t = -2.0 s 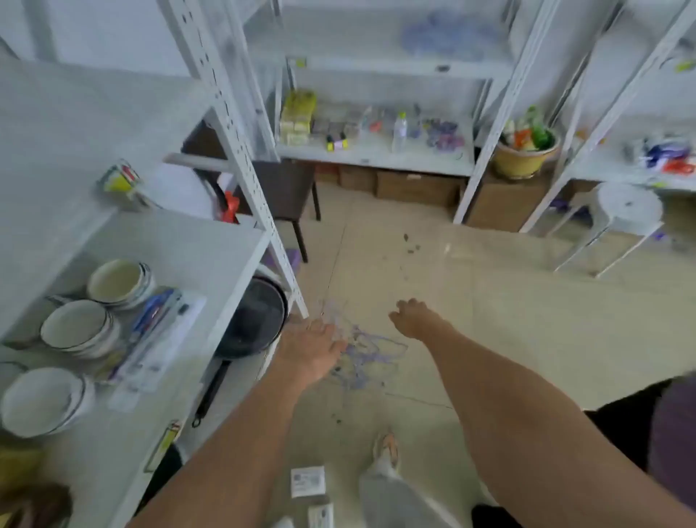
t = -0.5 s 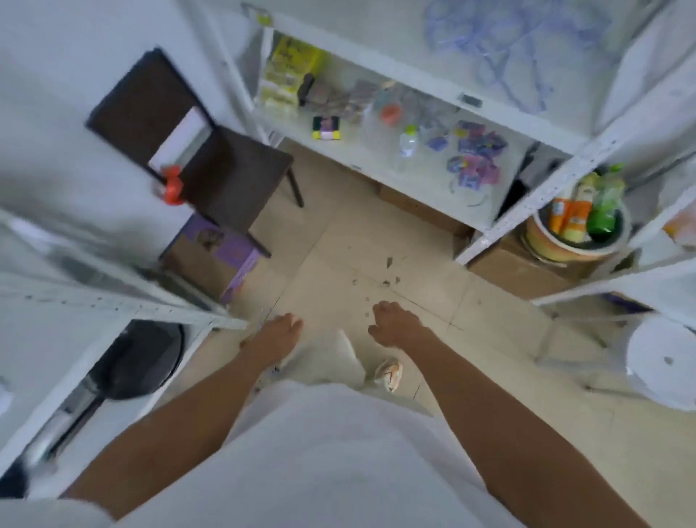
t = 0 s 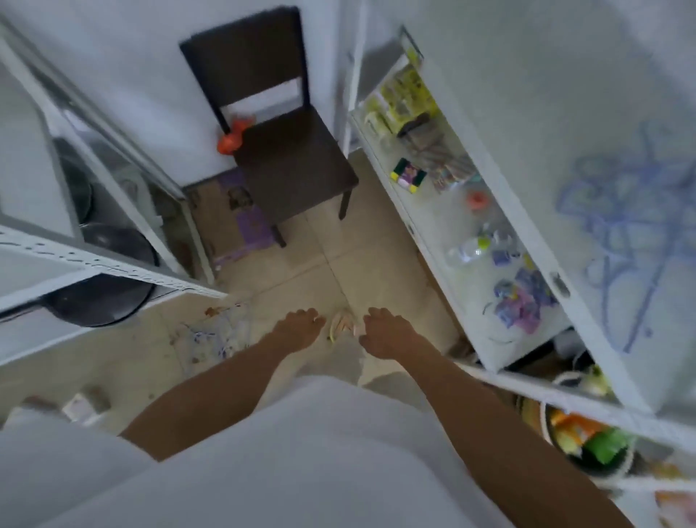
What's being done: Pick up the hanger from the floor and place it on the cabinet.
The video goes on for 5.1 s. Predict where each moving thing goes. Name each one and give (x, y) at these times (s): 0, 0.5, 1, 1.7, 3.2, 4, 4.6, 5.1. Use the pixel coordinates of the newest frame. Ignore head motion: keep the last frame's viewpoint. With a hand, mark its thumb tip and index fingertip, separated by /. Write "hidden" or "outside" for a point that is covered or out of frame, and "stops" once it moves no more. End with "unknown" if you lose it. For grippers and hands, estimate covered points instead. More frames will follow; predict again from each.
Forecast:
light blue hanger: hidden hidden (236, 356) (236, 356) (230, 368) (199, 449) (184, 448) (198, 435)
light blue hanger: hidden hidden (221, 374) (221, 374) (221, 374) (221, 376) (227, 366) (231, 362)
left hand: (321, 313)/(311, 317) (308, 269)/(303, 280) (264, 341)/(267, 351) (234, 454)/(236, 453) (236, 402)/(236, 394) (194, 451)/(197, 440) (184, 446)/(189, 435) (194, 442)/(196, 433)
right hand: (364, 333)/(371, 318) (338, 264)/(340, 260) (292, 294)/(297, 288) (229, 402)/(234, 392) (226, 383)/(233, 381) (196, 390)/(204, 391) (196, 387)/(201, 382) (198, 385)/(203, 381)

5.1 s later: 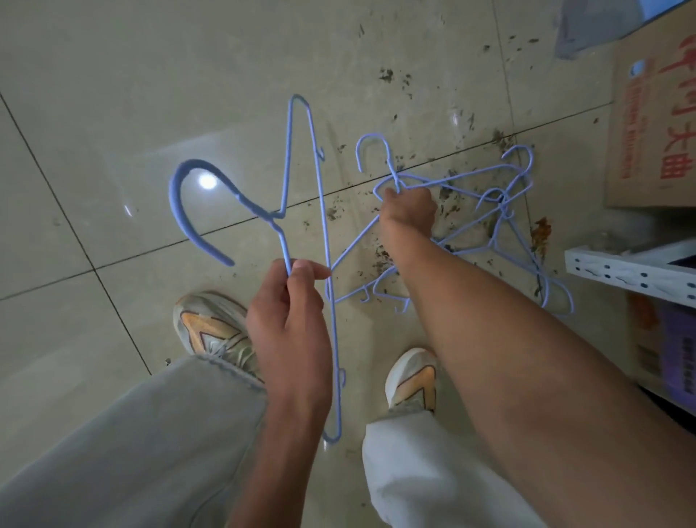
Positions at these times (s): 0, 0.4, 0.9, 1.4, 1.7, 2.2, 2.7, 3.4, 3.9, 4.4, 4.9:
light blue hanger: (310, 261) (165, 298) hidden hidden hidden hidden hidden hidden hidden hidden hidden
light blue hanger: (394, 234) (457, 223) hidden hidden hidden hidden hidden hidden hidden hidden hidden
left hand: (299, 268)/(330, 279) (233, 297)/(263, 274) unknown
right hand: (391, 192)/(394, 201) (477, 212)/(481, 218) unknown

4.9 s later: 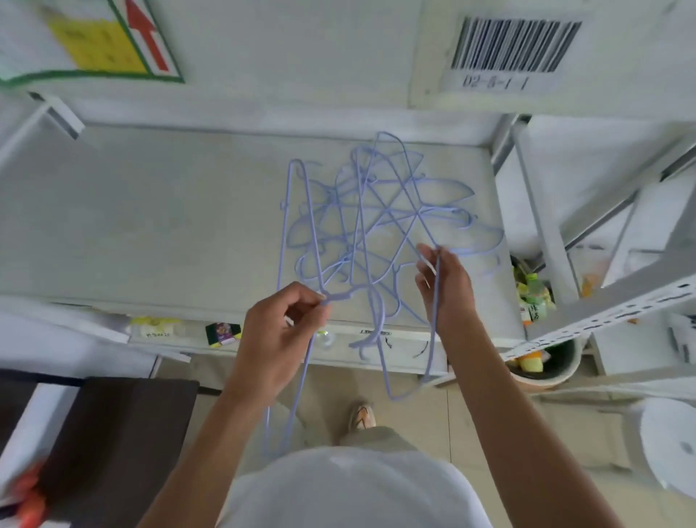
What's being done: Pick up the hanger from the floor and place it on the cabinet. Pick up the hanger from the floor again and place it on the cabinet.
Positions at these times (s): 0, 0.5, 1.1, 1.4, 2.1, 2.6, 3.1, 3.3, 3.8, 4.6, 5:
light blue hanger: (302, 299) (322, 260) (328, 222) (349, 225) (367, 224) hidden hidden hidden hidden hidden hidden
light blue hanger: (400, 278) (408, 227) (409, 232) (413, 235) (413, 235) hidden hidden hidden hidden hidden hidden
left hand: (325, 306)/(324, 316) (337, 286)/(337, 292) (360, 249)/(349, 247) (371, 244)/(370, 237) (326, 321)/(317, 294) outside outside outside outside outside outside
right hand: (440, 251)/(432, 251) (403, 184)/(400, 190) (424, 209)/(421, 200) (434, 223)/(428, 223) (359, 307)/(345, 280) outside outside outside outside outside outside

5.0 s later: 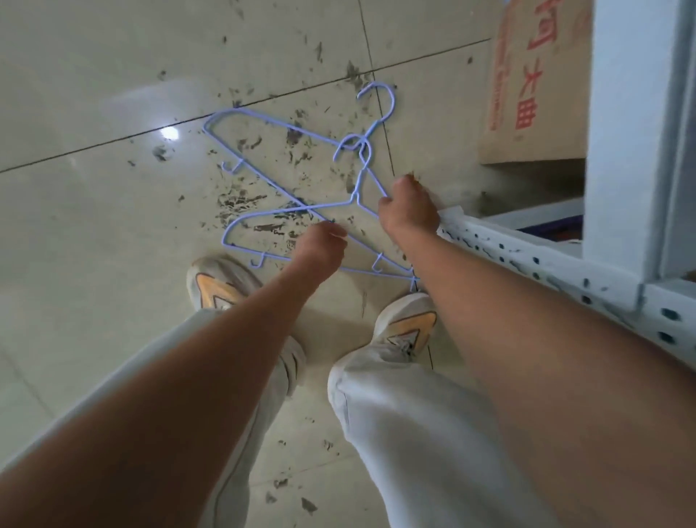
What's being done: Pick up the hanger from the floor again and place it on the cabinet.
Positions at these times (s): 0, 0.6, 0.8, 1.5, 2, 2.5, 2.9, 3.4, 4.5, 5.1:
light blue hanger: (343, 234) (339, 251) (332, 266) (293, 274) outside hidden hidden hidden hidden hidden
light blue hanger: (326, 174) (295, 207) (290, 228) (295, 210) outside hidden hidden hidden hidden hidden
left hand: (341, 247)/(348, 239) (345, 225)/(355, 242) (335, 246)/(352, 260) (306, 273)/(332, 288) outside unknown
right hand: (390, 195)/(399, 190) (364, 225)/(357, 245) (335, 223)/(344, 251) (304, 233)/(300, 246) unknown

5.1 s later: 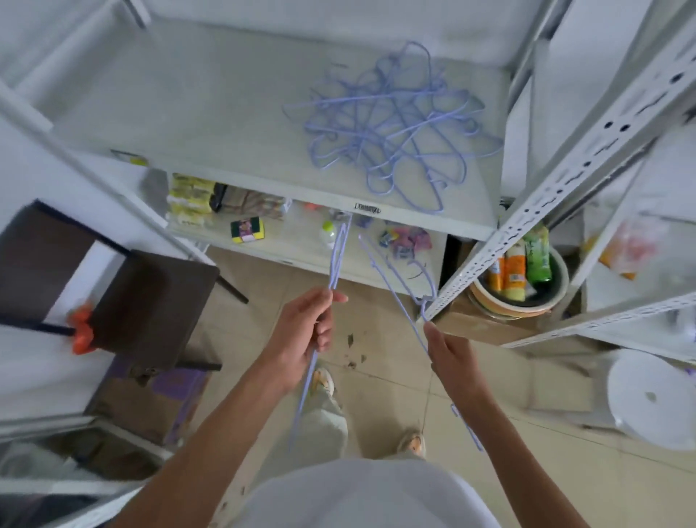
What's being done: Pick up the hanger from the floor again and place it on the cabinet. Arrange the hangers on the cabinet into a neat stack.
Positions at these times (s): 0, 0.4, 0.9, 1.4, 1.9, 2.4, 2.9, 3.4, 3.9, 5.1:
light blue hanger: (324, 310) (259, 258) (205, 142) (229, 86) (248, 111) (316, 102) (379, 111) (383, 117) (378, 127) (392, 115)
light blue hanger: (422, 327) (405, 273) (393, 192) (417, 141) (402, 130) (416, 136) stops
left hand: (330, 293)/(345, 301) (280, 241)/(295, 253) (213, 132)/(223, 144) (188, 69)/(209, 72) (218, 105)/(238, 104) (293, 72)/(304, 86) (376, 71)/(382, 82) (322, 127)/(324, 129) (308, 138)/(306, 132) (350, 112)/(350, 105)
right hand: (425, 323)/(447, 356) (406, 277)/(400, 282) (414, 180)/(403, 193) (435, 126)/(416, 131) (413, 102)/(424, 103) (373, 97)/(379, 80) (421, 85)/(434, 67) (428, 85)/(440, 88) (436, 100)/(438, 97) (442, 174)/(450, 163)

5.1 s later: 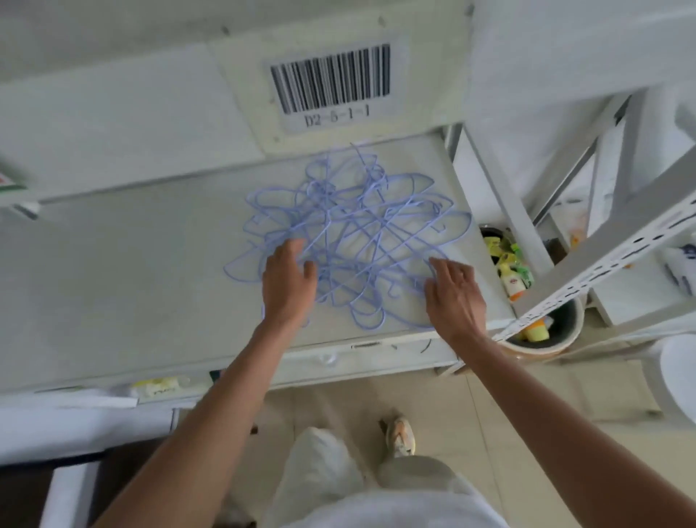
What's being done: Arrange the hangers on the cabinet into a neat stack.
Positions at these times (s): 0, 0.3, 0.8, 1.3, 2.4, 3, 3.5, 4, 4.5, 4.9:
light blue hanger: (353, 245) (366, 249) (378, 278) (329, 301) (232, 353) (325, 341) (344, 323) (335, 317) (297, 336) (295, 348)
light blue hanger: (386, 240) (386, 240) (386, 240) (386, 240) (376, 258) (364, 316) (354, 322) (341, 316) (301, 337) (301, 350)
left hand: (307, 263)/(302, 249) (324, 239)/(316, 224) (352, 259)/(352, 256) (307, 284)/(309, 294) (235, 305)/(257, 307) (308, 288)/(336, 294) (357, 308)/(380, 299) (368, 306)/(402, 314) (316, 293)/(357, 303) (308, 306)/(343, 315)
right hand: (431, 283)/(433, 265) (431, 295)/(434, 279) (428, 300)/(431, 283) (429, 302)/(431, 284) (356, 219)/(352, 230) (364, 311)/(375, 343) (357, 325)/(348, 345) (344, 352)/(342, 384) (336, 337)/(328, 372) (377, 273)/(354, 261)

